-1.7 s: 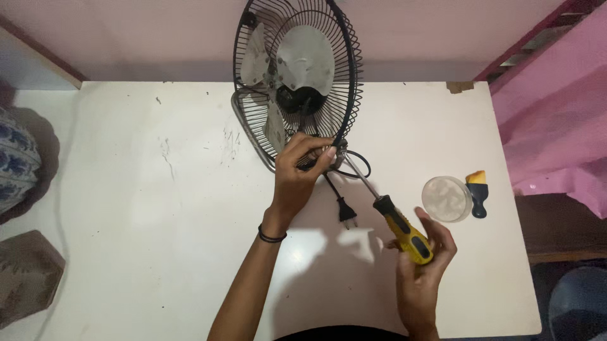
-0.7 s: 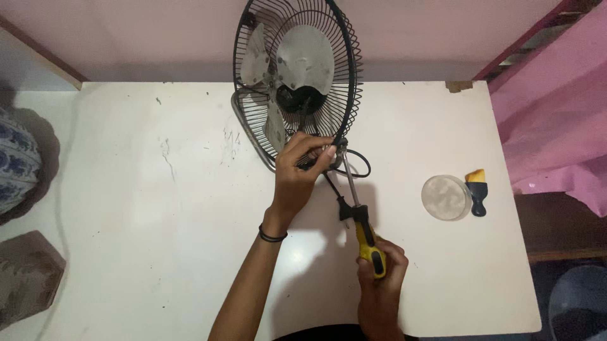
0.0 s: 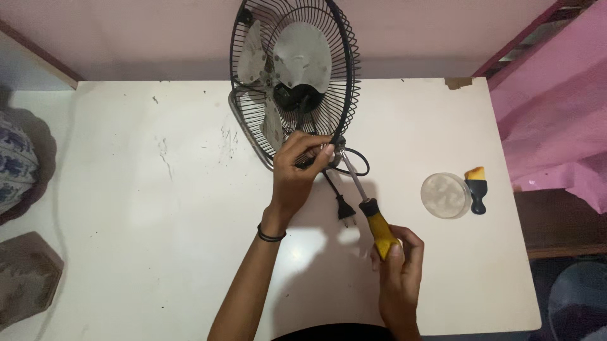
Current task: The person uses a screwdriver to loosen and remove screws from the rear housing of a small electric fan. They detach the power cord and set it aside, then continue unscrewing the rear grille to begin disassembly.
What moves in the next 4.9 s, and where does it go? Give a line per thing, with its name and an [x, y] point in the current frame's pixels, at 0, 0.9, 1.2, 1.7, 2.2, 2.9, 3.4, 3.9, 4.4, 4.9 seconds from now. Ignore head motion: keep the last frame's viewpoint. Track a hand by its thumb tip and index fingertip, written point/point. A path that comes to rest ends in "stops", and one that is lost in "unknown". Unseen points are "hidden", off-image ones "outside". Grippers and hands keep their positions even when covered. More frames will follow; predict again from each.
yellow and black screwdriver: [374, 216] [362, 227] [364, 223] [373, 221] [378, 218] [384, 212] [422, 207] [384, 141] [374, 137] [373, 135]
left hand: [330, 150]/[331, 140] [330, 151]/[331, 141] [332, 151]/[333, 141] [332, 151]/[333, 142] [333, 149]/[335, 140] [332, 148]/[331, 137] [327, 147]/[330, 136] [331, 160]/[332, 133] [328, 156]/[330, 128] [329, 155]/[331, 127]
right hand: [393, 242]/[390, 227] [396, 248]/[358, 233] [361, 258]/[377, 237] [403, 255]/[402, 234] [378, 252]/[404, 235] [382, 241]/[396, 233] [470, 197]/[477, 181] [355, 145]/[354, 129] [347, 148]/[345, 137] [344, 144]/[344, 137]

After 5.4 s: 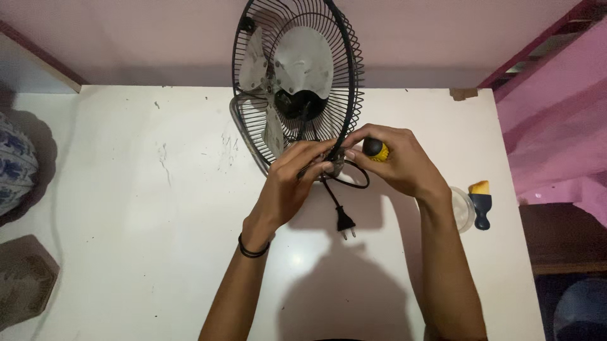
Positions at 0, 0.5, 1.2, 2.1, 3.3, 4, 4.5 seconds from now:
yellow and black screwdriver: [376, 150] [377, 153] [373, 154] [377, 153] [430, 150] [413, 219] [408, 220]
left hand: [332, 167]/[336, 139] [330, 166]/[335, 138] [332, 167]/[337, 139] [333, 165]/[337, 145] [339, 163]/[341, 149] [347, 164]/[351, 152] [347, 164]/[353, 153]
right hand: [346, 157]/[346, 147] [349, 164]/[347, 148] [348, 164]/[344, 148] [347, 163]/[346, 147] [459, 143]/[489, 121] [439, 246]/[448, 240] [433, 248]/[441, 239]

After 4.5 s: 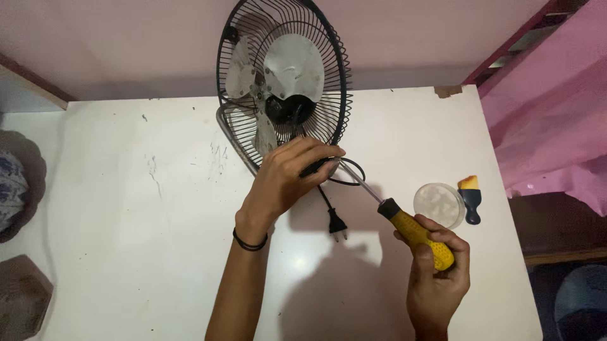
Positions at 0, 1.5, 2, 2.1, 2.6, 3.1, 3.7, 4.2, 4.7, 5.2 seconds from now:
yellow and black screwdriver: [397, 217] [370, 227] [377, 230] [375, 228] [369, 230] [365, 234] [362, 235] [363, 236] stops
left hand: [334, 165]/[339, 154] [350, 205]/[349, 211] [371, 232]/[383, 211] [372, 231]/[386, 209] [372, 230]/[379, 212] [356, 230]/[370, 208] [352, 224]/[363, 209] [345, 223]/[362, 200] [353, 226]/[368, 206] [347, 221]/[366, 195]
right hand: [423, 242]/[431, 233] [372, 279]/[381, 275] [407, 277]/[410, 237] [418, 260]/[396, 234] [365, 271]/[388, 244] [377, 272]/[389, 250] [353, 272]/[393, 260] [365, 273]/[391, 256] [359, 275]/[362, 276] [404, 269]/[397, 247]

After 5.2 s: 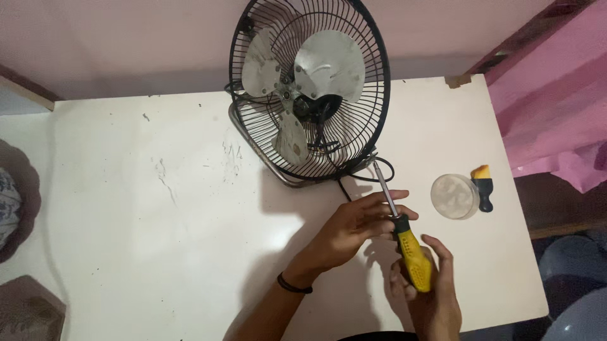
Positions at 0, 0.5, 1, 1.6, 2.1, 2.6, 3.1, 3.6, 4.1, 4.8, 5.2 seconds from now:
yellow and black screwdriver: [403, 232] [400, 235] [409, 232] [410, 235] [400, 234] [393, 241] stops
left hand: [391, 222]/[405, 194] [402, 230]/[405, 200] [396, 225]/[407, 198] [402, 229]/[407, 201] [388, 227]/[404, 194] [392, 229]/[402, 202] [389, 227]/[399, 192] [393, 230]/[400, 196] [385, 224]/[399, 191] [389, 226]/[402, 192] [396, 232]/[399, 194]
right hand: [440, 264]/[426, 241] [391, 271]/[415, 255] [438, 268]/[433, 245] [405, 278]/[416, 269] [440, 271]/[427, 244] [379, 282]/[407, 269] [416, 274]/[423, 256] [386, 285]/[413, 268] [409, 285]/[426, 260] [426, 285]/[424, 250] [395, 284]/[426, 261]

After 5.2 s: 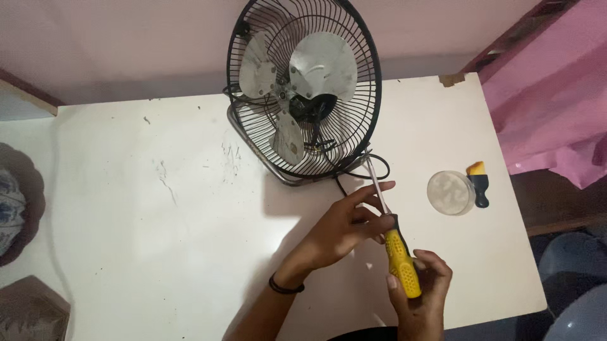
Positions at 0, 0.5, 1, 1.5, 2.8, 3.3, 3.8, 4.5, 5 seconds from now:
right hand: [392, 276]/[421, 252] [402, 269]/[424, 245] [381, 274]/[413, 251] [423, 270]/[407, 242] [381, 277]/[407, 254] [409, 280]/[405, 244] [379, 280]/[410, 256] [383, 274]/[408, 247] [375, 280]/[415, 247]

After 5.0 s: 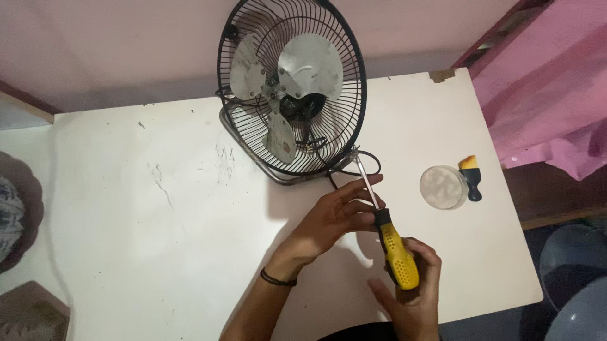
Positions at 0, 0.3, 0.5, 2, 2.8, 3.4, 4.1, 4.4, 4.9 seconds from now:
small electric fan with black wire grille: [291, 92] [291, 92] [291, 92] [291, 92] [301, 89] [299, 93] [301, 96] [306, 96] [310, 100]
yellow and black screwdriver: [385, 225] [386, 226] [386, 228] [346, 234] stops
black rubber washer: hidden [348, 137] [348, 137] [348, 137] [348, 137] [348, 137] [348, 137] [351, 140] [384, 141]
small metal screw: hidden [354, 155] [354, 155] [353, 157] [353, 159] [345, 167] hidden hidden hidden
left hand: [374, 219]/[381, 180] [376, 219]/[380, 180] [376, 218]/[379, 185] [332, 199]/[314, 199] [350, 162]/[347, 141] [346, 164]/[345, 148] [345, 162]/[347, 150] [339, 149]/[338, 139] [373, 157]/[377, 133]
right hand: [372, 278]/[411, 244] [387, 262]/[403, 237] [388, 262]/[401, 240] [357, 155]/[365, 151] [358, 163]/[367, 157] [371, 169]/[375, 164] [355, 145]/[352, 131] [355, 145]/[352, 138] [396, 144]/[380, 141]

